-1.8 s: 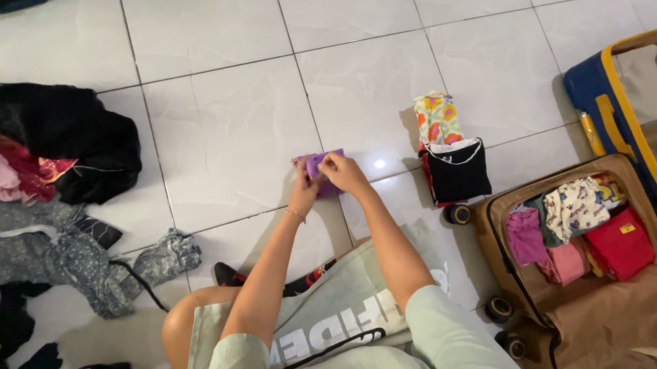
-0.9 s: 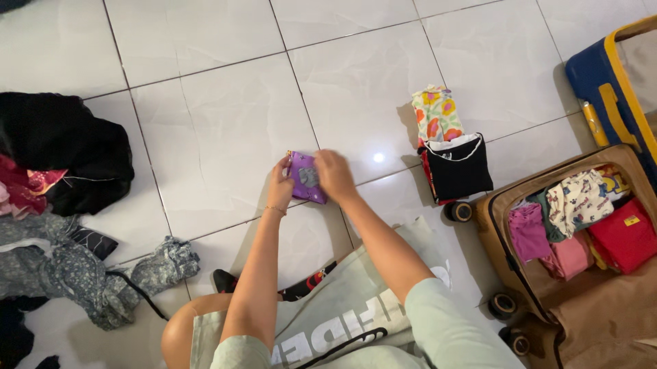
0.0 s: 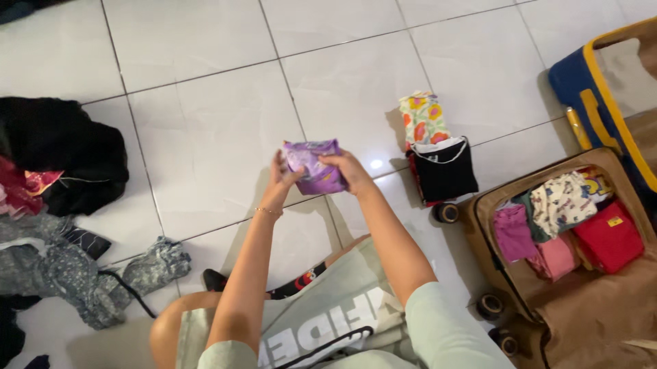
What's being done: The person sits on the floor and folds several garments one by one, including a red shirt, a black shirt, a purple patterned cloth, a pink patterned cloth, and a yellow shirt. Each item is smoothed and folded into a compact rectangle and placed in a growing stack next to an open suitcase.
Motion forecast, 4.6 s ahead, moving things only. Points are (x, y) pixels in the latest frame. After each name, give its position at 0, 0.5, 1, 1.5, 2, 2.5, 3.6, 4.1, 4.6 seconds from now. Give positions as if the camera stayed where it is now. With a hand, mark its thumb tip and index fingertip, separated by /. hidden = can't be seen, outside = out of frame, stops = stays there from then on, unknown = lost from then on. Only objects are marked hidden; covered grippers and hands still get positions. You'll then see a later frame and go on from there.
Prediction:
purple patterned cloth: (314, 167) (380, 128) (414, 113) (422, 114) (427, 103) stops
pink bow-patterned garment: hidden hidden hidden hidden outside outside (175, 189) (269, 174) (300, 209)
left hand: (300, 169)/(279, 150) (364, 155)/(352, 133) (360, 176)/(346, 161) (345, 164)/(327, 149) (185, 195)/(159, 181) (81, 220)/(56, 216) (88, 209)/(108, 187) (199, 183)/(169, 150) (273, 192)/(274, 174)
right hand: (324, 159)/(318, 152) (390, 124)/(401, 101) (428, 108)/(438, 93) (391, 121)/(401, 97) (275, 156)/(276, 136) (200, 204)/(195, 186) (223, 198)/(222, 166) (342, 152)/(332, 145) (325, 190)/(314, 184)

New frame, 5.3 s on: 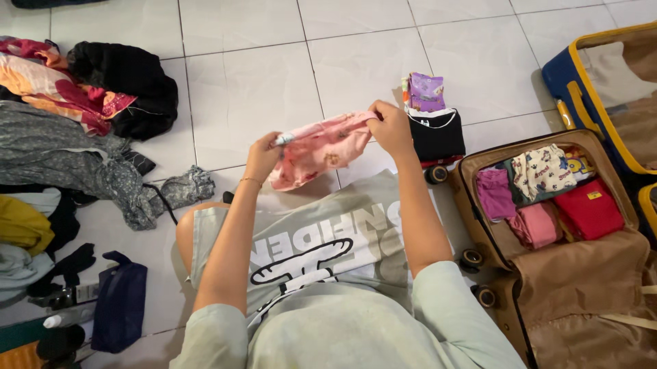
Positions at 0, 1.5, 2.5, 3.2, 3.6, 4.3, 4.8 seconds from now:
pink bow-patterned garment: (320, 149) (306, 157) (304, 150) (307, 164) (307, 165) (298, 146) (307, 158)
left hand: (279, 147)/(287, 137) (269, 147)/(279, 143) (225, 136)/(219, 133) (296, 141)/(295, 139) (295, 147)/(299, 140) (245, 146)/(249, 134) (299, 147)/(308, 145)
right hand: (370, 118)/(370, 118) (343, 131)/(347, 124) (363, 112)/(353, 111) (311, 149)/(305, 133) (319, 156)/(305, 136) (336, 135)/(334, 129) (314, 170)/(293, 154)

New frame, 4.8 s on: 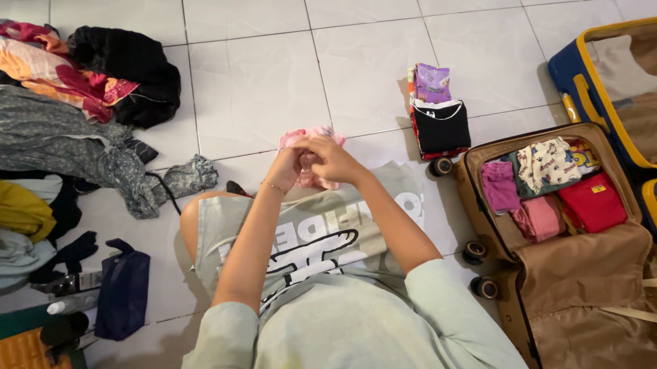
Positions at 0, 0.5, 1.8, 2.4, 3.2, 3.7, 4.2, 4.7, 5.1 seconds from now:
pink bow-patterned garment: (312, 154) (316, 169) (317, 161) (318, 134) (310, 159) (319, 144) (316, 153) (333, 137) (305, 126)
left hand: (303, 142)/(312, 140) (305, 151)/(313, 148) (312, 149)/(318, 153) (272, 128)/(280, 129) (268, 145)/(277, 139) (269, 150)/(270, 139) (263, 139)/(273, 130) (286, 158)/(287, 150) (261, 118)/(260, 117)
right hand: (319, 165)/(298, 149) (333, 157)/(327, 151) (334, 123)/(326, 142) (349, 111)/(354, 100) (359, 131)/(346, 124) (367, 121)/(367, 118) (374, 106)/(374, 103) (380, 111)/(377, 107) (324, 60)/(328, 42)

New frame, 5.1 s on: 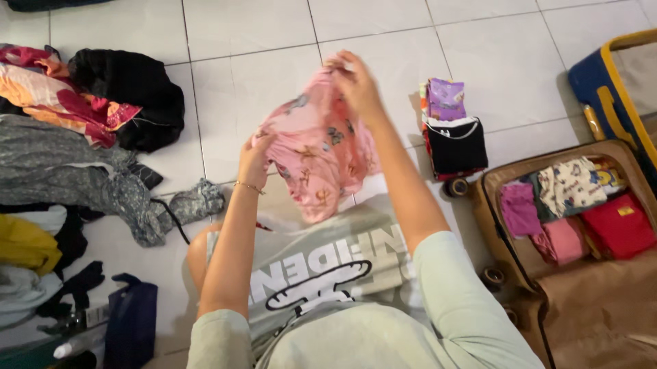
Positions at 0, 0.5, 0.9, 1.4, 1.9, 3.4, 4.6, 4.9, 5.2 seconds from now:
pink bow-patterned garment: (318, 146) (317, 138) (315, 131) (331, 152) (338, 156) (331, 148) (328, 157) (325, 156) (327, 162)
left hand: (273, 138)/(272, 136) (254, 163)/(258, 152) (259, 151)/(258, 146) (319, 177)/(304, 158) (283, 164)/(279, 150) (285, 194)/(286, 183) (289, 165)/(276, 150) (283, 164)/(275, 159) (273, 167)/(272, 161)
right hand: (339, 78)/(343, 59) (301, 207)/(300, 190) (328, 154)/(330, 157) (359, 127)/(347, 127) (415, 113)/(412, 107) (395, 162)/(392, 164) (340, 104)/(352, 98) (342, 110)/(343, 108) (376, 141)/(369, 138)

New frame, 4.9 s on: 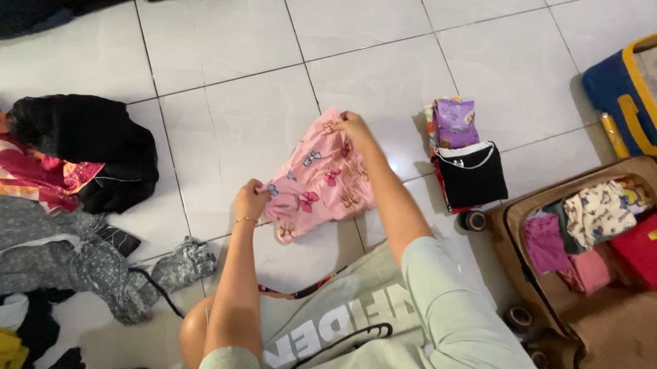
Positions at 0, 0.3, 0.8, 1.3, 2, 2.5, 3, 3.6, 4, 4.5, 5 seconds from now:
pink bow-patterned garment: (318, 179) (323, 193) (327, 185) (323, 196) (311, 191) (302, 193) (302, 186) (344, 188) (419, 211) (467, 142) (462, 106)
left hand: (272, 193)/(262, 188) (261, 201)/(260, 194) (269, 211)/(266, 209) (275, 228)/(276, 214) (258, 206)/(248, 198) (296, 192)/(299, 180) (292, 192)/(279, 177) (310, 193)/(302, 185) (373, 192)/(366, 170) (378, 176)/(367, 160) (344, 187)/(340, 181)
right hand: (332, 126)/(333, 123) (374, 161)/(366, 159) (386, 173)/(381, 171) (326, 191)/(328, 167) (299, 187)/(294, 177) (308, 178)/(306, 181) (294, 188)/(303, 177) (362, 166)/(350, 162) (415, 179)/(423, 150) (460, 129)/(451, 122) (465, 107)/(459, 106)

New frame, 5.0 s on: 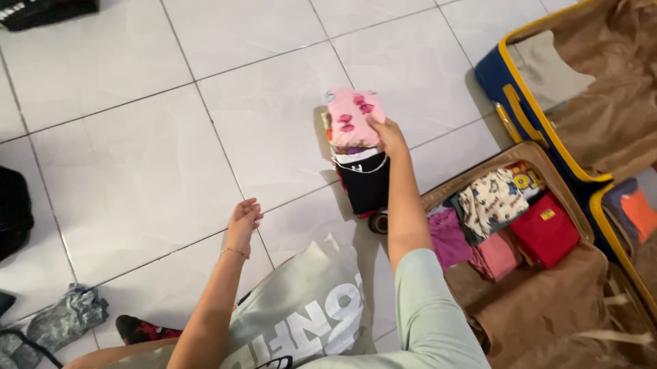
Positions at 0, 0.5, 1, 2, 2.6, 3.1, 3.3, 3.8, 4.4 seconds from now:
mustard yellow garment: outside outside outside outside outside (43, 304) (132, 287) (165, 275) (181, 279)
left hand: (256, 206)/(254, 200) (257, 213)/(256, 207) (163, 241)/(160, 232) (28, 316)/(2, 311) outside (76, 279)/(72, 268) (139, 255)/(114, 239) (131, 241)/(121, 231) (160, 236)/(152, 206)
right hand: (368, 117)/(367, 116) (347, 136)/(359, 116) (293, 160)/(300, 138) (209, 256)/(204, 238) (208, 244)/(212, 227) (105, 268)/(94, 245) (138, 232)/(130, 230) (229, 195)/(244, 193) (239, 243)/(211, 210)

